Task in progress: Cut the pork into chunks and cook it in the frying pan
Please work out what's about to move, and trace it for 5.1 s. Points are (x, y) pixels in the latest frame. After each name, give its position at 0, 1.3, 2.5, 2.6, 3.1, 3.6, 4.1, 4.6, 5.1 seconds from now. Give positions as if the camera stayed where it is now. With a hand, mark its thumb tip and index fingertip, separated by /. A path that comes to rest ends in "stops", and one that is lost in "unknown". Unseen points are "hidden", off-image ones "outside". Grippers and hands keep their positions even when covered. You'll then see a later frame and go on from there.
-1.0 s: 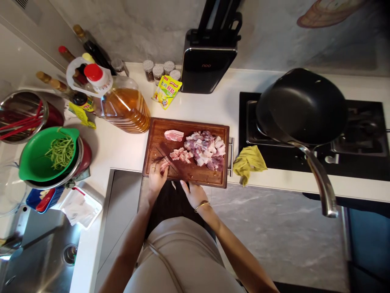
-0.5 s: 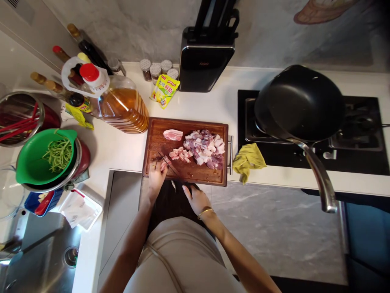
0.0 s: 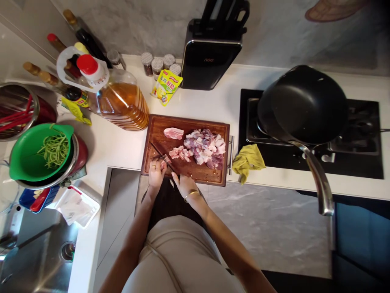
dark cleaver: (163, 157) (183, 157) (195, 159) (196, 159) (192, 161) (179, 163) (166, 164) (170, 171) (164, 164)
left hand: (165, 164)/(163, 159) (167, 165)/(164, 156) (178, 167)/(176, 162) (178, 169)/(177, 162) (177, 164)/(175, 157) (164, 167)/(158, 160) (162, 167)/(159, 164) (161, 164)/(158, 164) (160, 163)/(158, 164)
right hand: (174, 174)/(179, 177) (196, 168)/(197, 182) (205, 178)/(203, 190) (206, 179)/(204, 191) (203, 180)/(201, 191) (191, 181)/(191, 182) (179, 181)/(183, 183) (181, 183)/(185, 190) (176, 179)/(180, 183)

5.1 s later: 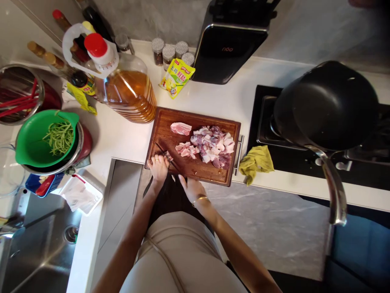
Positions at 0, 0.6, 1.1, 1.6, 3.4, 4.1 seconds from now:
dark cleaver: (169, 160) (168, 159) (186, 150) hidden (167, 163) (166, 159)
right hand: (181, 176)/(185, 180) (179, 172)/(182, 174) (200, 162)/(199, 175) unknown

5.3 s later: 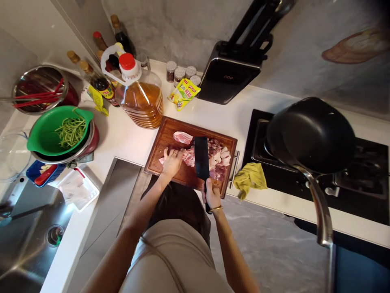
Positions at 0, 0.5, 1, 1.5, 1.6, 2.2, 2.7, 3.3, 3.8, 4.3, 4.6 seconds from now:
dark cleaver: (202, 159) (199, 162) (181, 161) (185, 159) (185, 160) (182, 157) (176, 153) (172, 149) (183, 166) (201, 173) (199, 175)
pork belly strip: (164, 160) (169, 154) (169, 155) (173, 153) (174, 152) (172, 151) (169, 151) (169, 149) (166, 149) (163, 160) (166, 163)
left hand: (182, 158)/(185, 151) (179, 157)/(179, 157) (175, 164)/(172, 161) (173, 157)/(175, 151) (171, 156)/(172, 149) (169, 152)/(170, 148) (171, 151)/(170, 151) (169, 150)/(170, 150) (169, 148)/(169, 148) (186, 150)/(189, 148) (168, 150)/(171, 145)
right hand: (208, 179)/(203, 191) (206, 182)/(202, 195) (190, 179)/(190, 179) (195, 174)/(195, 177) (194, 176)/(194, 178) (192, 171)/(192, 174) (185, 166)/(187, 172) (179, 161)/(181, 168) (193, 183)/(194, 183) (207, 196)/(201, 203) (207, 197)/(204, 202)

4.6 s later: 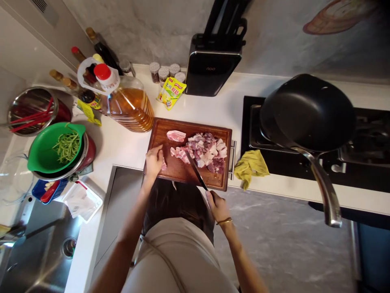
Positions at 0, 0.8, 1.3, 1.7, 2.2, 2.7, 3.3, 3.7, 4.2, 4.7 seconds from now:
dark cleaver: (196, 171) (165, 166) (163, 165) (168, 175) (162, 165) (160, 159) (179, 165) (168, 161) (182, 169) (180, 164)
left hand: (162, 151)/(164, 146) (157, 160)/(156, 160) (158, 161)/(158, 161) (157, 160)/(157, 160) (156, 160)/(157, 160) (157, 160)/(157, 160) (157, 167)/(157, 157) (166, 167)/(166, 164) (158, 165)/(160, 159) (164, 160)/(162, 158)
right hand: (206, 192)/(205, 197) (174, 184)/(177, 188) (171, 180)/(174, 183) (175, 187)/(178, 192) (171, 181)/(175, 184) (171, 175)/(173, 177) (190, 182)/(190, 181) (179, 177)/(183, 179) (194, 187)/(195, 190) (189, 182)/(189, 184)

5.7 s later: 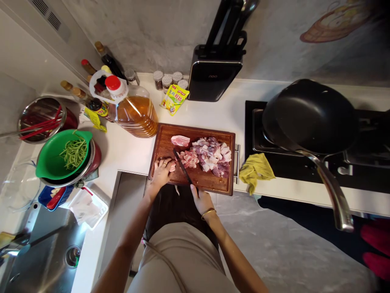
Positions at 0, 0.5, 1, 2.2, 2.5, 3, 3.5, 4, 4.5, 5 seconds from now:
dark cleaver: (183, 167) (191, 166) (188, 170) (180, 174) (172, 160) (173, 163) (178, 162) (206, 159) (208, 164) (179, 168)
pink pork belly slab: (180, 141) (180, 141) (180, 141) (180, 141) (180, 141) (180, 141) (180, 141) (180, 141) (181, 140) (160, 138)
left hand: (172, 171)/(175, 162) (176, 163)/(176, 157) (173, 171)/(172, 162) (169, 163)/(167, 163) (169, 164)/(168, 164) (168, 164)/(167, 164) (169, 163)/(167, 164) (175, 162)/(175, 160) (181, 146)/(185, 137) (162, 144)/(159, 142)
right hand: (192, 186)/(193, 186) (200, 188)/(197, 190) (198, 190)/(195, 191) (189, 190)/(189, 197) (180, 175)/(181, 182) (181, 179)/(182, 183) (188, 179)/(188, 184) (215, 176)/(209, 188) (216, 185)/(212, 199) (191, 182)/(187, 194)

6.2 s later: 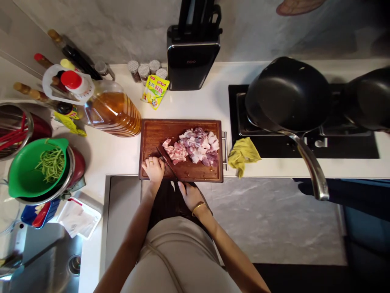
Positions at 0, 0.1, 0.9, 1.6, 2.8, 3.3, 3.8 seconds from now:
dark cleaver: (168, 164) (171, 168) (161, 160) (174, 155) (163, 165) (182, 155) (177, 157)
left hand: (160, 160)/(158, 161) (159, 160)/(158, 161) (159, 161)/(158, 161) (158, 160)/(157, 161) (155, 160)/(155, 160) (170, 163)/(169, 158) (167, 160)/(163, 155)
right hand: (180, 183)/(182, 187) (182, 186)/(184, 192) (172, 177)/(176, 182) (188, 166)/(189, 180) (174, 183)/(177, 185) (193, 176)/(191, 182) (187, 176)/(187, 180)

